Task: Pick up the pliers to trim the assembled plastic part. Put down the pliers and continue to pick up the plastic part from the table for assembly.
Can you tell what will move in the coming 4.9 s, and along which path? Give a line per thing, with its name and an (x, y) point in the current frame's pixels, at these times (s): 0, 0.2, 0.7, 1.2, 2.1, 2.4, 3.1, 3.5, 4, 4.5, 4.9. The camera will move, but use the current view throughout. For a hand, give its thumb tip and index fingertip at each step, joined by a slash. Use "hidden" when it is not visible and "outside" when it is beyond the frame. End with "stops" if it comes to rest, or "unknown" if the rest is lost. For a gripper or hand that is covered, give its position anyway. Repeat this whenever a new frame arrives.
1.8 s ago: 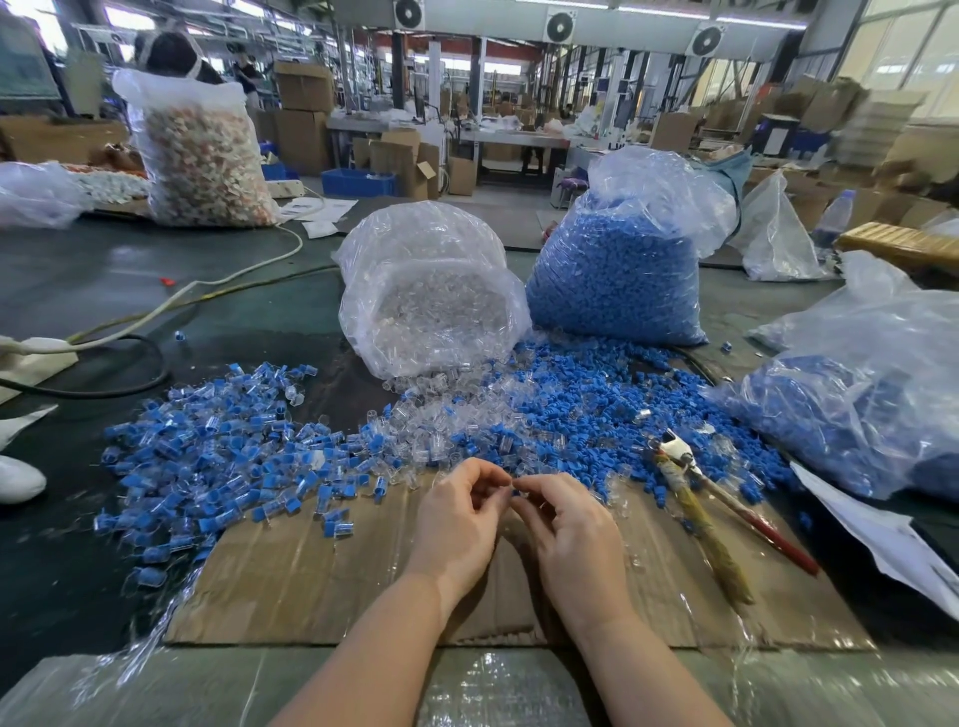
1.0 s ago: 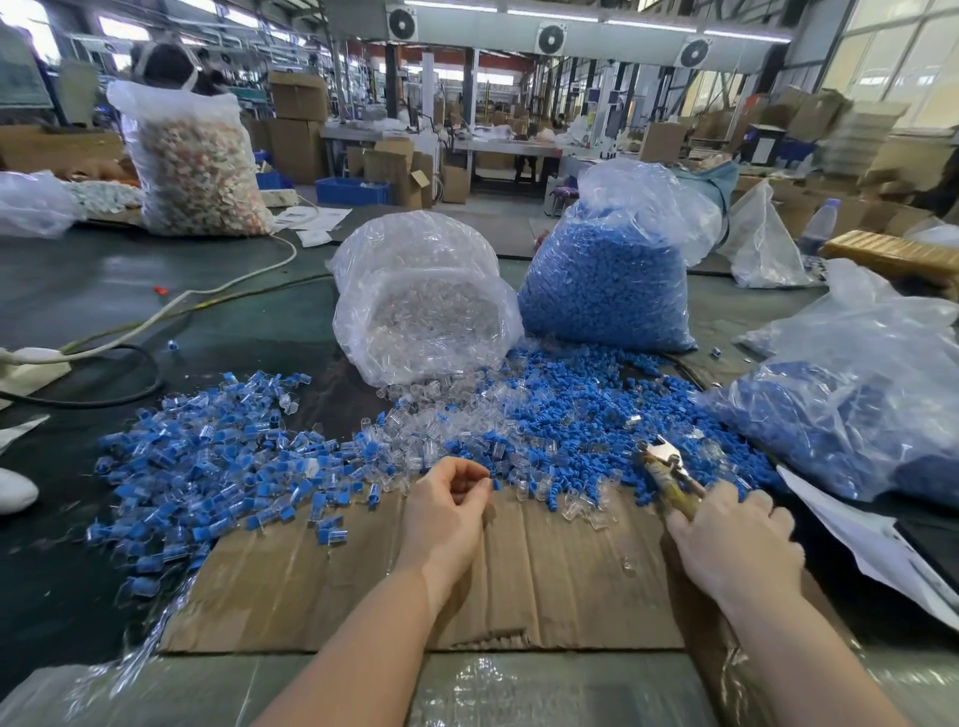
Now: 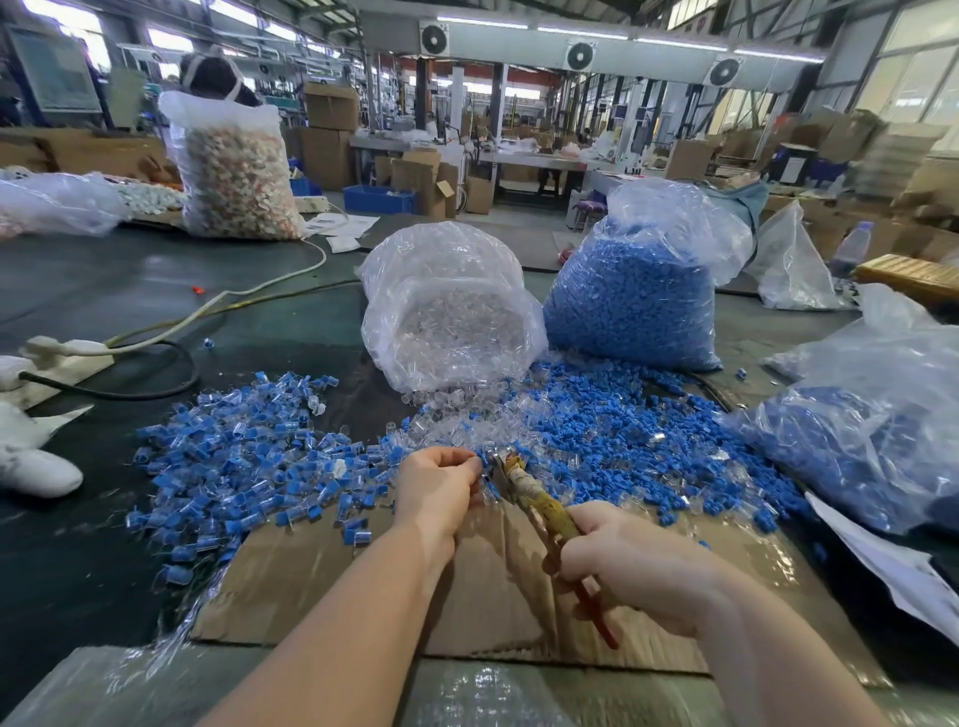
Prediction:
pliers with yellow and red handles: (551, 529) (551, 530) (550, 529) (557, 531) (723, 518) (719, 506) (737, 525) stops
small clear plastic shell: hidden hidden hidden hidden hidden hidden hidden (505, 501) (507, 497) (517, 507) (521, 512)
left hand: (474, 460)/(478, 457) (472, 461)/(476, 456) (475, 464)/(476, 459) (477, 463)/(475, 456) (469, 468)/(475, 451) (566, 504)/(590, 469) (542, 500)/(546, 488) (510, 506)/(517, 489) (507, 493)/(516, 497) (518, 503)/(524, 501) (528, 516)/(532, 511)
right hand: (561, 569)/(553, 550) (562, 567)/(548, 551) (564, 570)/(541, 549) (562, 558)/(542, 549) (690, 514)/(741, 489) (680, 507)/(703, 479) (625, 486)/(611, 478) (578, 490)/(564, 480) (539, 509)/(544, 507) (538, 513)/(537, 507) (531, 524)/(535, 522)

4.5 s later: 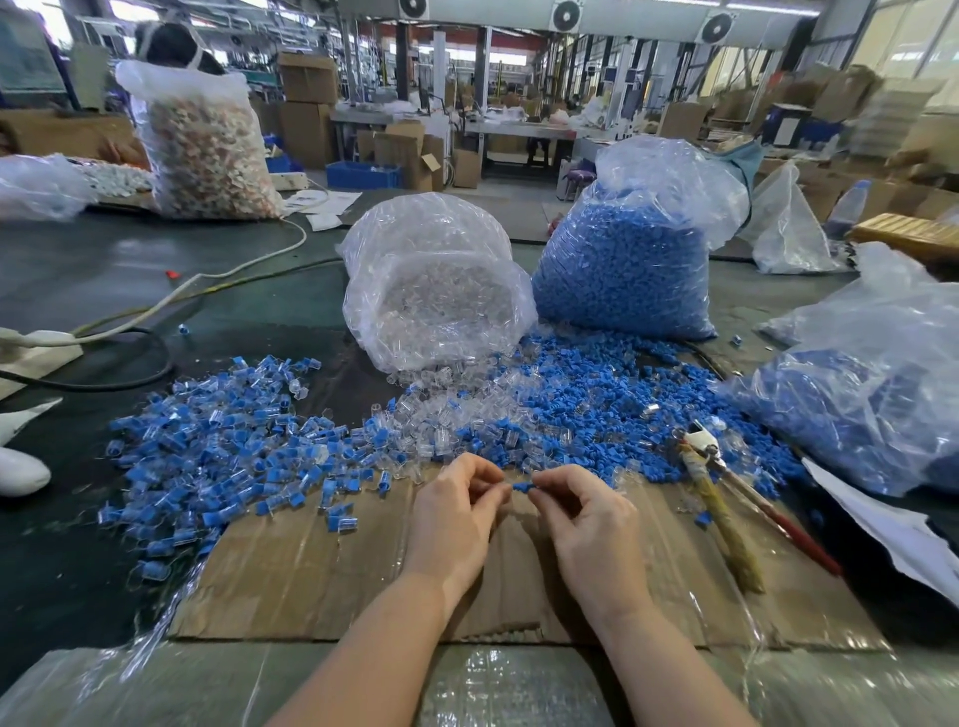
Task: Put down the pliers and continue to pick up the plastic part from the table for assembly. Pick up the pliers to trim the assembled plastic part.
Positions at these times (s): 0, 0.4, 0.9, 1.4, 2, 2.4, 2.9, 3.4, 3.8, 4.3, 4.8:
pliers with yellow and red handles: (733, 498) (733, 498) (733, 498) (717, 486) (631, 455) (549, 504) (546, 509) (547, 507) (644, 480) (668, 497) (683, 500)
small blue plastic insert: (521, 487) (520, 491) (518, 496) (515, 492) (499, 463) (484, 442) (477, 441) (478, 437) hidden hidden hidden
small clear plastic shell: (506, 486) (511, 491) (512, 494) (509, 488) (494, 460) (479, 444) (473, 443) (473, 439) hidden hidden hidden
left hand: (508, 482)/(513, 479) (518, 495)/(522, 490) (515, 490)/(519, 485) (510, 487)/(515, 483) (498, 461)/(498, 454) (480, 442)/(480, 441) (467, 445)/(469, 443) (466, 438)/(466, 435) (366, 411)/(373, 404) (426, 441)/(429, 424) (473, 468)/(476, 426)
right hand: (528, 491)/(527, 485) (522, 503)/(526, 501) (518, 505)/(511, 489) (691, 485)/(760, 469) (614, 469)/(627, 484) (546, 516)/(550, 531) (566, 550)/(530, 528) (554, 548)/(522, 521) (624, 515)/(643, 450) (633, 506)/(676, 458) (769, 497)/(751, 485)

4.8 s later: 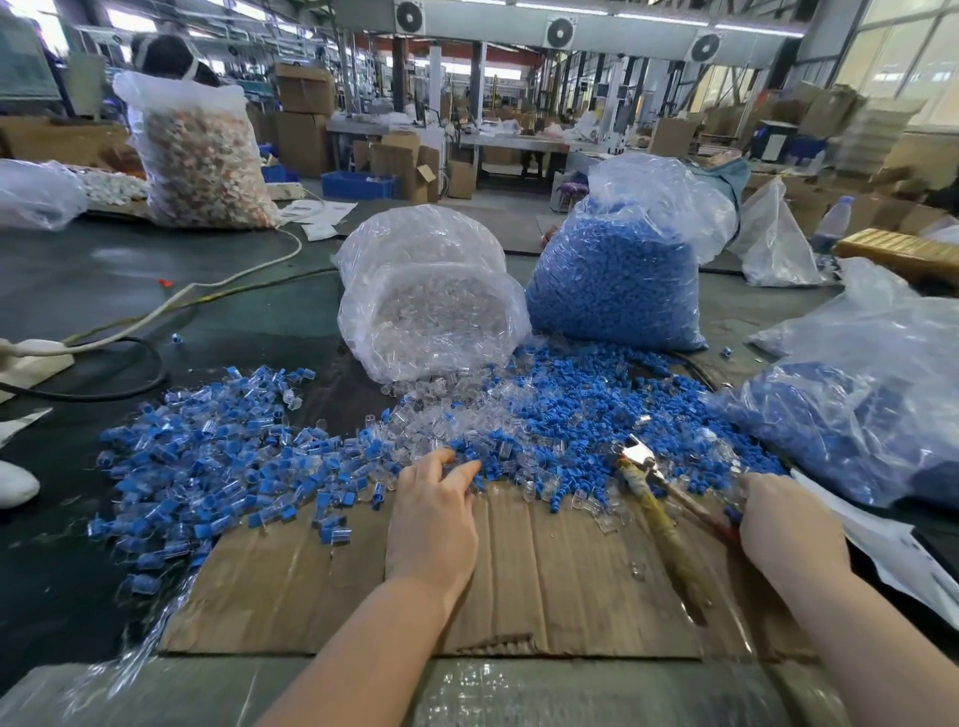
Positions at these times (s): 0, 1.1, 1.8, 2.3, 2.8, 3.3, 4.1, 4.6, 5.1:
pliers with yellow and red handles: (674, 516) (674, 516) (674, 516) (674, 516) (674, 516) (674, 516) (656, 500) (608, 476) (541, 517)
small blue plastic insert: hidden (526, 505) (536, 491) (515, 534) (512, 497) (506, 509) (500, 498) (480, 468) (473, 458)
small clear plastic shell: hidden (480, 491) (481, 493) (487, 496) (492, 494) (500, 508) (493, 492) (477, 465) (469, 458)
left hand: (467, 479)/(470, 437) (476, 489)/(479, 455) (491, 505)/(498, 466) (484, 491)/(493, 482) (490, 491)/(496, 491) (504, 511)/(510, 505) (488, 496)/(495, 484) (474, 470)/(481, 465) (459, 453)/(463, 452)
right hand: (758, 508)/(741, 496) (535, 499)/(522, 487) (549, 488)/(539, 487) (528, 523)/(515, 528) (521, 502)/(520, 494) (504, 517)/(512, 517) (623, 491)/(684, 475) (592, 481)/(609, 485) (532, 516)/(532, 539)

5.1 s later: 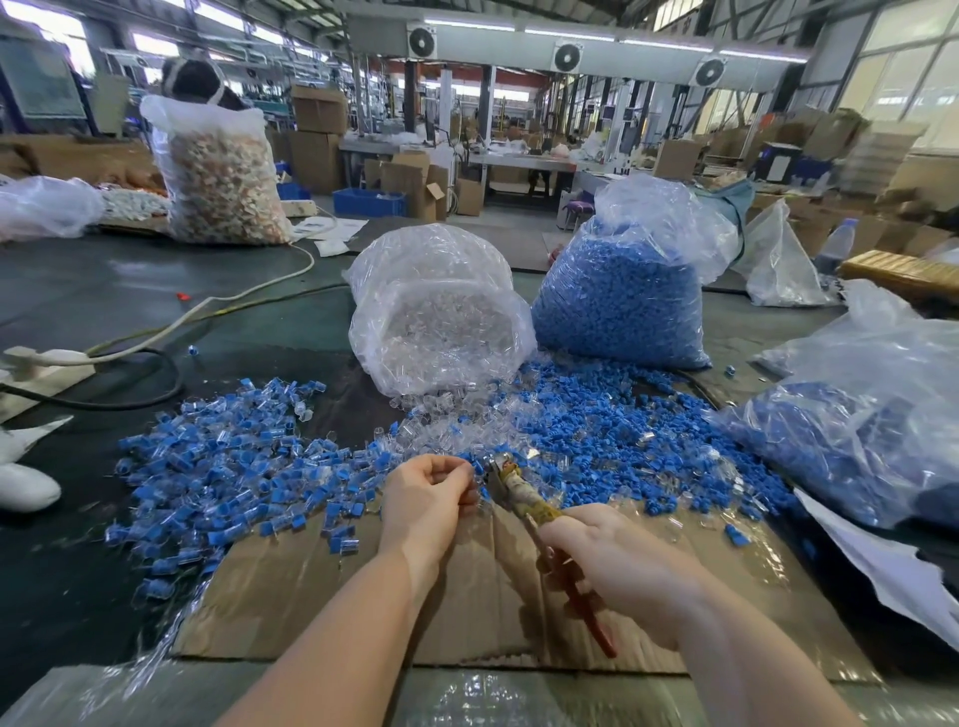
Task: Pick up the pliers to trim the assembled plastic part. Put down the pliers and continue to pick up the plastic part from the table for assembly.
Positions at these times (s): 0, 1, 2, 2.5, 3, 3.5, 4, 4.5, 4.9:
pliers with yellow and red handles: (545, 529) (548, 532) (670, 503) (697, 514) stops
small blue plastic insert: hidden hidden hidden hidden (534, 514) (534, 511) (530, 500) (517, 515) (512, 513)
left hand: (465, 466)/(470, 465) (469, 459)/(476, 461) (410, 461)/(410, 439) (500, 494)/(500, 471) (506, 505)/(512, 491) (498, 498)/(511, 485) (500, 505)/(508, 497) (512, 516)/(517, 509) (505, 505)/(516, 500)
right hand: (537, 529)/(536, 551) (559, 546)/(526, 511) (641, 503)/(686, 467) (598, 489)/(601, 470) (542, 495)/(529, 497) (550, 517)/(537, 512) (538, 515)/(536, 511) (514, 528)/(532, 537) (501, 529)/(511, 504)

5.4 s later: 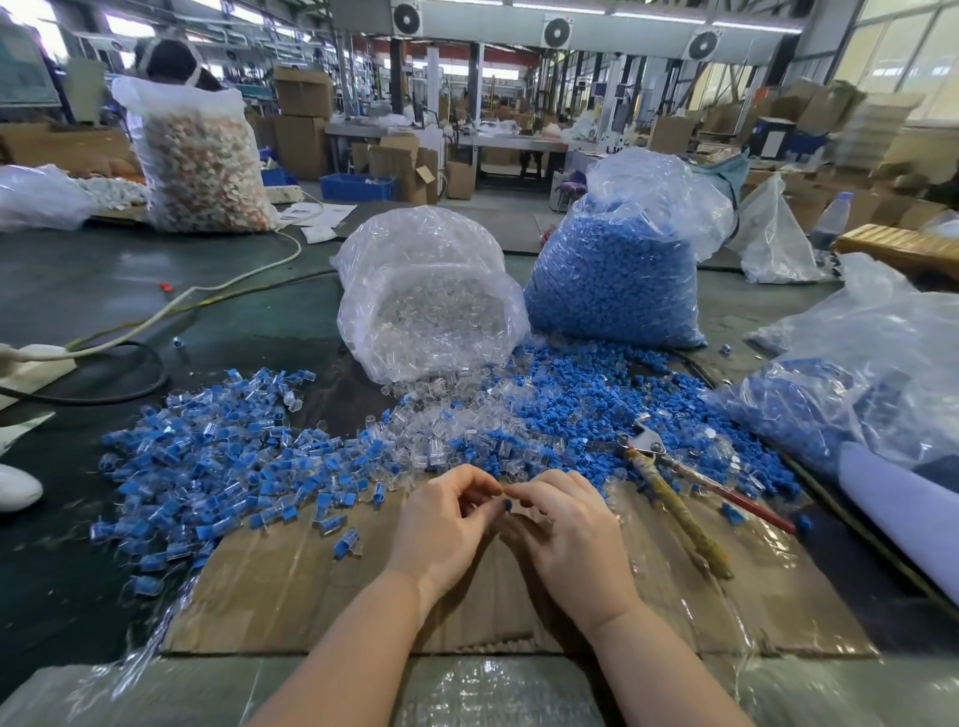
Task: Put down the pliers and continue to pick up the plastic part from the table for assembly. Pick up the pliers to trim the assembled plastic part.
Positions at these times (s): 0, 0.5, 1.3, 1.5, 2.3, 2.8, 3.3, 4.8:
pliers with yellow and red handles: (691, 495) (676, 483) (549, 495) (539, 505) (546, 516) (549, 515) (545, 505) (691, 485)
small blue plastic insert: (508, 504) (505, 503) (480, 463) (474, 456) (475, 448) (477, 447) (472, 440) hidden
small clear plastic shell: (502, 502) (499, 499) (475, 462) (470, 456) (470, 449) (473, 449) (467, 442) hidden
left hand: (507, 500)/(509, 493) (502, 501)/(507, 496) (479, 463)/(480, 456) (471, 457)/(473, 453) (467, 449)/(465, 443) (468, 450)/(468, 442) (463, 445)/(466, 437) (526, 489)/(529, 474)
right hand: (497, 517)/(505, 496) (658, 474)/(719, 459) (536, 491)/(561, 525) (529, 494)/(543, 530) (546, 542)/(544, 534) (550, 544)/(534, 538) (536, 547)/(508, 515) (578, 481)/(584, 465)

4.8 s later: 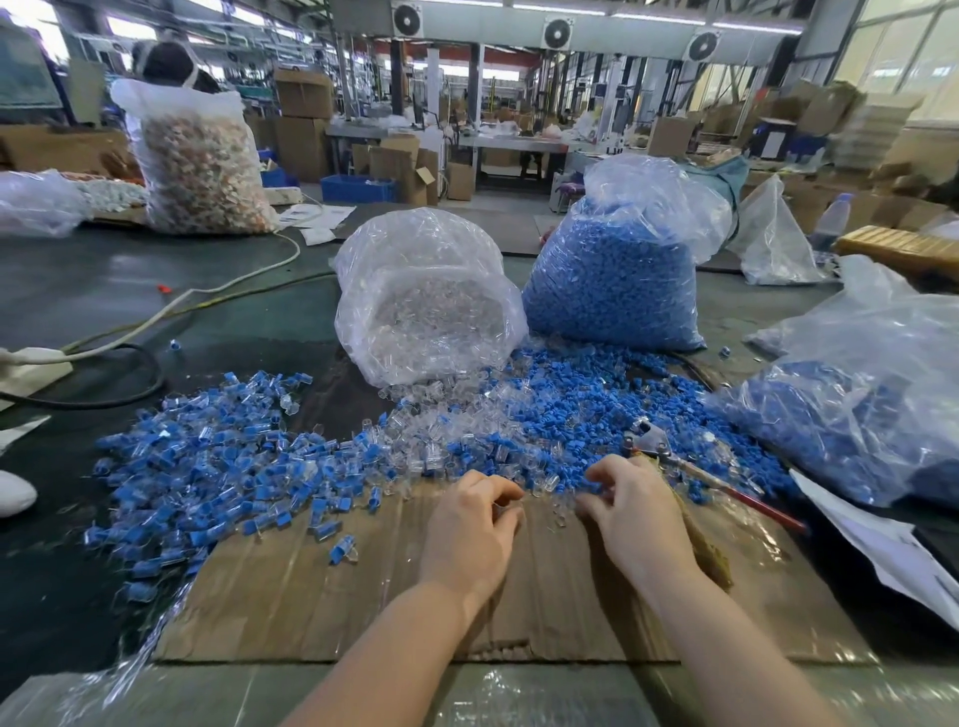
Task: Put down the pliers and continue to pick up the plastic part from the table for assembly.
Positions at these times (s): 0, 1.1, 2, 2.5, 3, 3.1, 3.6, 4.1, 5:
pliers with yellow and red handles: (694, 496) (694, 496) (694, 496) (694, 496) (694, 496) (694, 496) (694, 496) (694, 496) (676, 476)
small clear plastic shell: (514, 505) (502, 495) (501, 491) (508, 495) stops
left hand: (523, 494)/(526, 479) (499, 482)/(517, 470) (501, 489)/(514, 481) (508, 493)/(517, 494) (514, 502)/(524, 502) (510, 497)/(523, 495) stops
right hand: (576, 486)/(582, 469) (579, 455)/(573, 460) (537, 490)/(549, 493) (529, 503)/(530, 496) (519, 513)/(527, 509) (517, 516)/(523, 504) (514, 515)/(523, 510) (510, 507)/(504, 492) (650, 470)/(697, 442)

